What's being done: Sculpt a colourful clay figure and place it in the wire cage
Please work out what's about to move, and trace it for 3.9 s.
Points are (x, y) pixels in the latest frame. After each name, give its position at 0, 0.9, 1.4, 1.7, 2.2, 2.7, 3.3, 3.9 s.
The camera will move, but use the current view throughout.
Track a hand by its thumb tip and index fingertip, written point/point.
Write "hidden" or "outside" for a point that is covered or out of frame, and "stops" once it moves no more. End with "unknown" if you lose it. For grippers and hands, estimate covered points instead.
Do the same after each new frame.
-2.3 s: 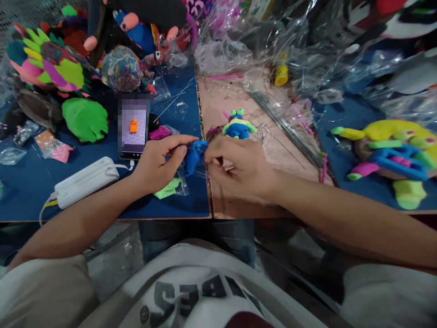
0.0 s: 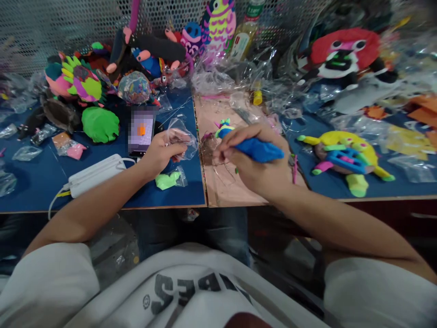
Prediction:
large lump of blue clay: (259, 149) (314, 248) (282, 238) (227, 251) (187, 242) (171, 235) (133, 236) hidden
left hand: (188, 149)/(185, 142) (226, 164)/(227, 151) (240, 228)/(240, 215) (242, 259)/(234, 238) (204, 252)/(207, 229) (181, 231)/(181, 237) (117, 224)/(142, 233) (200, 255)/(218, 203)
right hand: (223, 154)/(231, 149) (339, 229)/(300, 256) (301, 248)/(282, 230) (234, 262)/(231, 244) (201, 250)/(189, 242) unknown

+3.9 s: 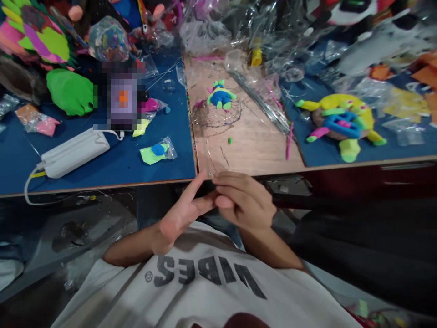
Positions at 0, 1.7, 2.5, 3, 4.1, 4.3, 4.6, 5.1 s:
large lump of blue clay: hidden (219, 229) (236, 237) (190, 156) (182, 159) stops
left hand: (184, 222)/(207, 173) (210, 233)/(225, 210) (180, 212)/(186, 200) (138, 180)/(143, 172) (195, 195)/(193, 187) (222, 192)/(219, 184) (250, 170)/(246, 171) (250, 152)/(244, 156)
right hand: (213, 202)/(208, 190) (184, 227)/(194, 202) (249, 230)/(226, 225) (188, 168)/(178, 146) (298, 138)/(295, 143) (294, 138)/(294, 141) (307, 141)/(301, 147) (330, 103)/(320, 115)

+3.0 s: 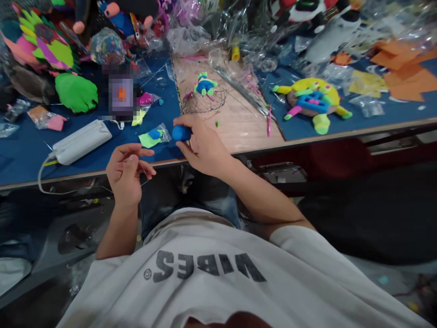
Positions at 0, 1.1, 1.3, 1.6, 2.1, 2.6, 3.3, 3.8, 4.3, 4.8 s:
large lump of blue clay: (181, 133) (175, 141) stops
yellow clay monster with blue mouth: (312, 99) (312, 99) (312, 99) (312, 99) (312, 99) (306, 106) (316, 114) (330, 125) (319, 145) (430, 113)
small clear zip bag: hidden hidden hidden hidden hidden hidden hidden (399, 107) (379, 126) (236, 132)
left hand: (137, 152)/(142, 148) (187, 166)/(186, 161) (209, 160)/(207, 156) (232, 140)/(230, 145) (231, 127)/(227, 133) (231, 131)/(228, 139) (228, 133)/(230, 133) (280, 118)/(288, 102) (396, 83)/(321, 113) (230, 110)/(213, 115)
right hand: (180, 143)/(170, 125) (275, 118)/(275, 123) (272, 119)/(274, 122) (283, 119)/(279, 126) (297, 86)/(293, 98) (289, 80)/(290, 82) unknown

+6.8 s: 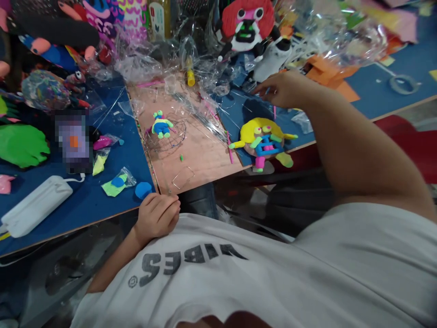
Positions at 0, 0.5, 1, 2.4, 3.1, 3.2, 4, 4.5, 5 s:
thin bent wire piece: (183, 178) (183, 178) (183, 178) hidden hidden hidden (190, 223) (192, 265) (191, 270)
left hand: (177, 207)/(181, 204) (187, 201)/(190, 199) (188, 198)/(192, 197) (193, 189)/(193, 178) (183, 178)/(186, 165) (181, 176)/(184, 168) (189, 224)/(189, 213) (184, 256)/(183, 245) (177, 259)/(178, 249)
right hand: (265, 97)/(251, 95) (255, 101)/(241, 95) (255, 100)/(246, 97) (250, 107)/(239, 105) (264, 102)/(267, 98) (256, 109)/(267, 107) (194, 216)/(198, 214) (200, 263)/(213, 243) (200, 274)/(212, 250)

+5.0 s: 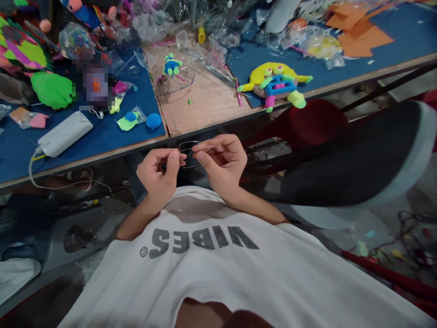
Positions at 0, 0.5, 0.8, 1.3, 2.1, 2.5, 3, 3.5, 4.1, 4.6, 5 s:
thin bent wire piece: (188, 153) (187, 154) (187, 155) (189, 156) (193, 156) (191, 156) (188, 156) (186, 158) (187, 166) stops
left hand: (177, 150)/(179, 153) (177, 151)/(179, 154) (178, 151)/(179, 154) (184, 154)/(183, 158) (193, 164)/(190, 155) (188, 158)/(187, 156) (186, 156)/(185, 156) (183, 159)/(183, 161) (190, 164)/(187, 160) (186, 160)/(186, 159) (186, 161)/(187, 161)
right hand: (197, 154)/(210, 146) (195, 156)/(205, 149) (194, 156)/(197, 147) (195, 152)/(197, 153) (200, 150)/(203, 153) (199, 152)/(201, 157) (193, 158)/(197, 162) (189, 160)/(191, 165) (188, 159)/(192, 163) (189, 160)/(189, 163) (188, 160)/(189, 165)

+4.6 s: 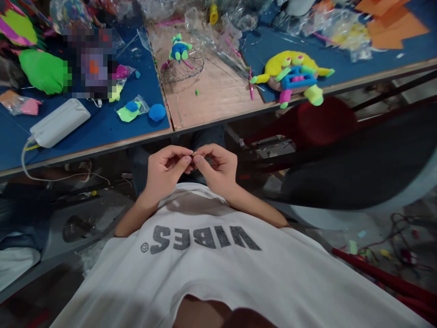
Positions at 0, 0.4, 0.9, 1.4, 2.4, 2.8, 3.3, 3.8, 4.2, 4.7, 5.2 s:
thin bent wire piece: (192, 163) (191, 163) (190, 172) (190, 169) (188, 164) (186, 161) (187, 160) (191, 162) (191, 160) (187, 158) hidden
left hand: (192, 157)/(191, 155) (191, 157)/(192, 158) (192, 165)/(189, 166) (189, 169)/(190, 170) (182, 156)/(183, 155) (179, 155)/(181, 155) (182, 155)/(181, 153) (185, 159)/(185, 155) (192, 163)/(190, 160) (186, 157)/(186, 157) (116, 118)/(116, 118)
right hand: (195, 157)/(194, 161) (194, 158)/(194, 163) (192, 164)/(193, 170) (192, 167)/(195, 175) (197, 164)/(187, 155) (189, 166)/(190, 156) (193, 162)/(191, 157) (196, 153)/(195, 159) (193, 157)/(195, 163) (188, 163)/(188, 157) (204, 128)/(199, 123)

